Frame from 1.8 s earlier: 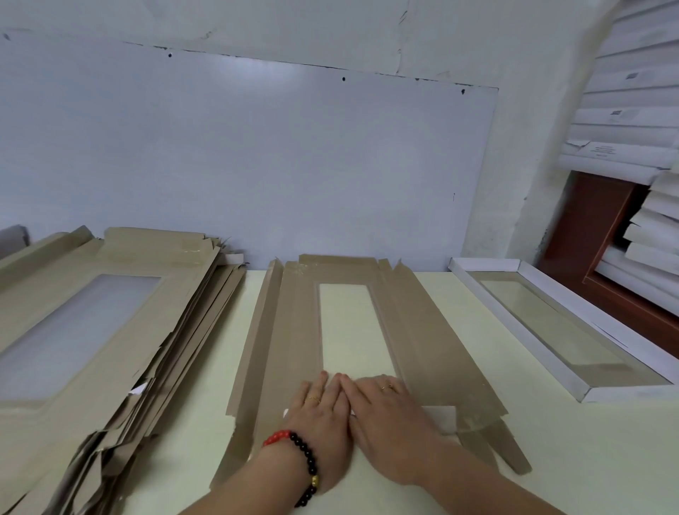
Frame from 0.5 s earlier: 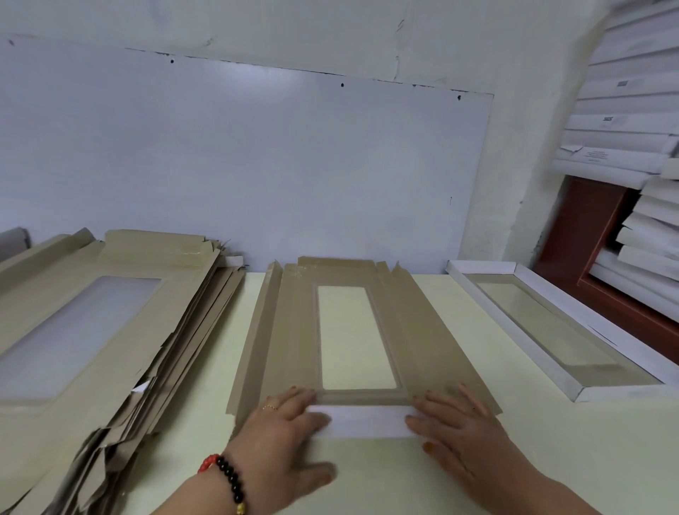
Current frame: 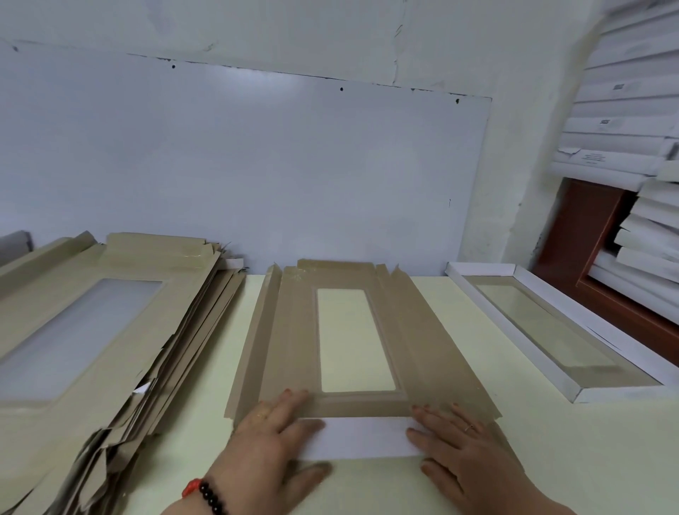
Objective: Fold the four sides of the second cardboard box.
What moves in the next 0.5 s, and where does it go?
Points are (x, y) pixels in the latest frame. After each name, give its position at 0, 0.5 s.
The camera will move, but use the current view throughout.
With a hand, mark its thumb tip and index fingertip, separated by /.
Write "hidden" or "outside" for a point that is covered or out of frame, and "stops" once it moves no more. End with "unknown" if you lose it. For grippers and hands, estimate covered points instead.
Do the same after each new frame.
left hand: (330, 490)/(322, 442) (257, 441)/(235, 370)
right hand: (424, 445)/(412, 442) (427, 441)/(438, 376)

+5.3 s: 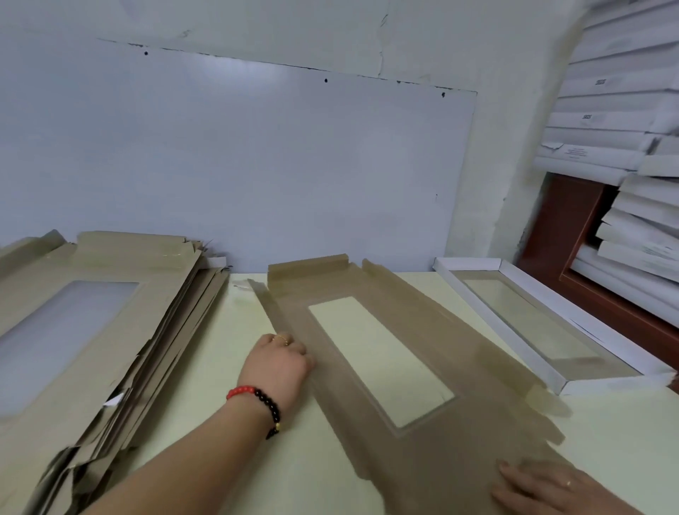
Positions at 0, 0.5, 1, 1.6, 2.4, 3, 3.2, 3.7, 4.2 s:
brown and white cardboard box with window: (380, 359) (346, 361) (349, 349) (348, 348) (347, 344) (346, 341) stops
left hand: (298, 370)/(306, 370) (260, 438)/(283, 432) (244, 419)/(275, 415) (296, 461)/(308, 456) (290, 444)/(304, 388) (378, 494)/(340, 400) (365, 488)/(318, 400) (338, 434)/(296, 368) (334, 432)/(300, 337)

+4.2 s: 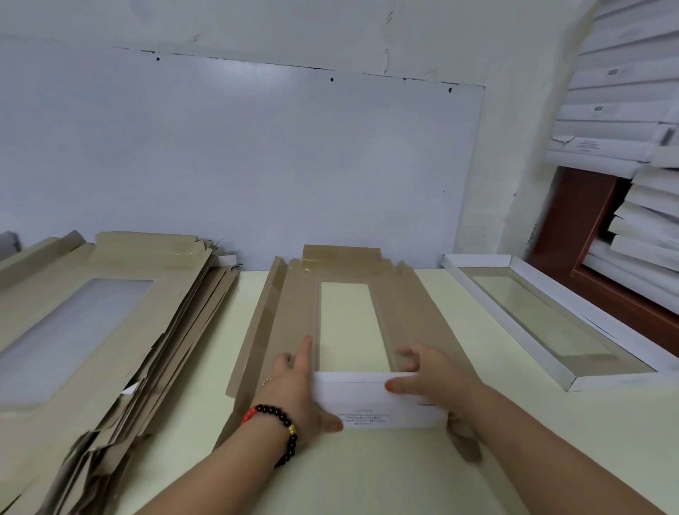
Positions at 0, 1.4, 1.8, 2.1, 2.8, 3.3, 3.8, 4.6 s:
left hand: (340, 424)/(307, 332) (331, 407)/(317, 366) (304, 404)/(292, 364) (329, 426)/(320, 370) (335, 403)/(341, 394) (340, 395)/(333, 360) (309, 385)/(302, 356) (330, 434)/(327, 413)
right hand: (383, 386)/(397, 347) (366, 410)/(367, 366) (413, 399)/(421, 362) (427, 419)/(422, 403) (392, 431)/(368, 408) (344, 410)/(339, 367) (398, 395)/(399, 361) (401, 425)/(385, 384)

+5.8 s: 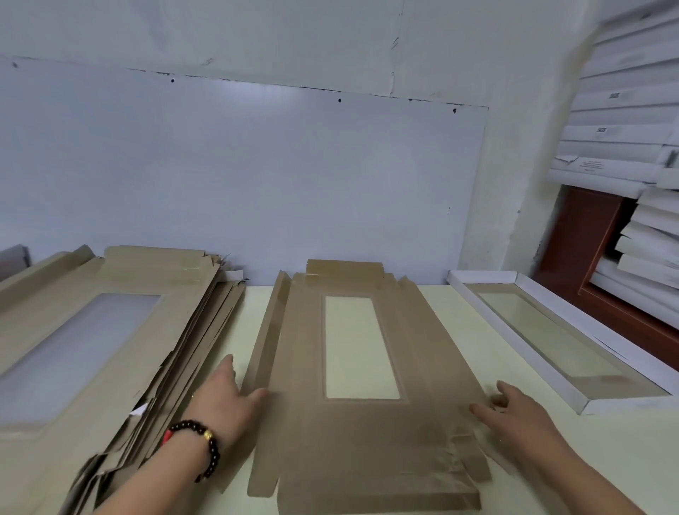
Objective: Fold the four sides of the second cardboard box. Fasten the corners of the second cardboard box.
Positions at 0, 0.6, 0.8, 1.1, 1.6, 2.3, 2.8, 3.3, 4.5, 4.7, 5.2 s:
left hand: (267, 385)/(230, 354) (302, 380)/(286, 395) (293, 381)/(301, 378) (281, 393)/(292, 370) (283, 390)/(299, 381) (286, 447)/(304, 430) (297, 442)/(289, 440) (301, 431)/(298, 435) (301, 442)/(314, 437) (299, 428)/(298, 434) (267, 464)/(304, 436)
right hand: (468, 409)/(493, 388) (435, 391)/(432, 374) (427, 393)/(427, 374) (438, 394)/(424, 378) (437, 395)/(422, 381) (464, 459)/(443, 453) (432, 434)/(430, 431) (423, 440)/(429, 436) (443, 456)/(431, 441) (441, 438)/(442, 432) (465, 483)/(427, 455)

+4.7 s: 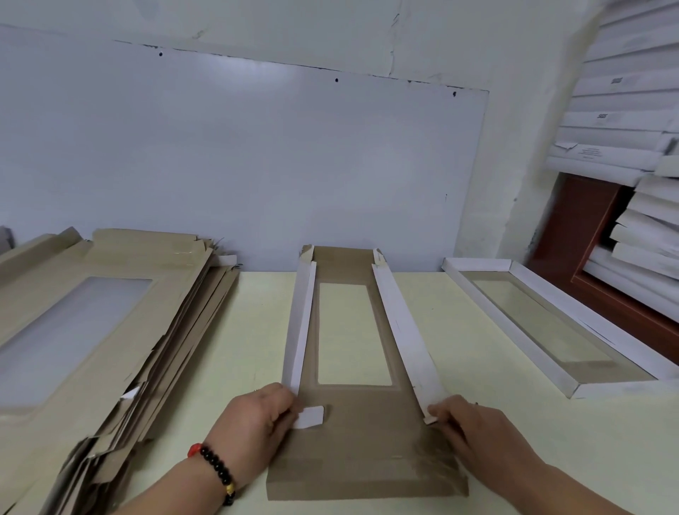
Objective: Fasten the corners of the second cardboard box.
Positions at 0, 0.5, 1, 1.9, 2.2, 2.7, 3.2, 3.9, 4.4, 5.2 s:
left hand: (294, 411)/(293, 417) (262, 446)/(299, 419) (286, 461)/(302, 417) (292, 393)/(300, 382) (307, 407)/(300, 416) (281, 464)/(301, 450) (323, 407)/(329, 409) (274, 458)/(282, 439) (288, 445)/(301, 414) (289, 413)/(297, 405)
right hand: (435, 420)/(436, 415) (457, 463)/(421, 437) (449, 489)/(416, 438) (434, 404)/(446, 392) (425, 410)/(421, 410) (424, 453)/(433, 438) (383, 449)/(393, 438) (420, 440)/(431, 428) (348, 395)/(358, 397) (314, 353)/(304, 349)

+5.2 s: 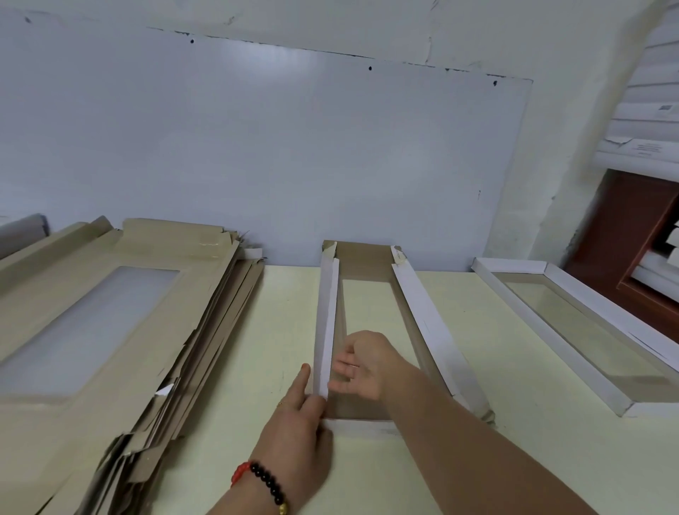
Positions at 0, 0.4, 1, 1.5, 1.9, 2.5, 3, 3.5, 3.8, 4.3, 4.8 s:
left hand: (320, 417)/(328, 408) (311, 422)/(317, 426) (316, 427)/(321, 430) (314, 426)/(319, 427) (313, 423)/(321, 423) (294, 452)/(303, 438) (389, 385)/(392, 363) (412, 378)/(417, 369) (424, 360)/(422, 359) (436, 377)/(431, 383) (448, 387)/(431, 381)
right hand: (344, 354)/(334, 349) (342, 336)/(338, 352) (343, 334)/(339, 361) (332, 340)/(313, 369) (331, 404)/(335, 410) (378, 421)/(378, 407) (441, 441)/(431, 429) (439, 435)/(430, 425) (440, 435)/(432, 425) (440, 435)/(431, 427) (440, 442)/(439, 431)

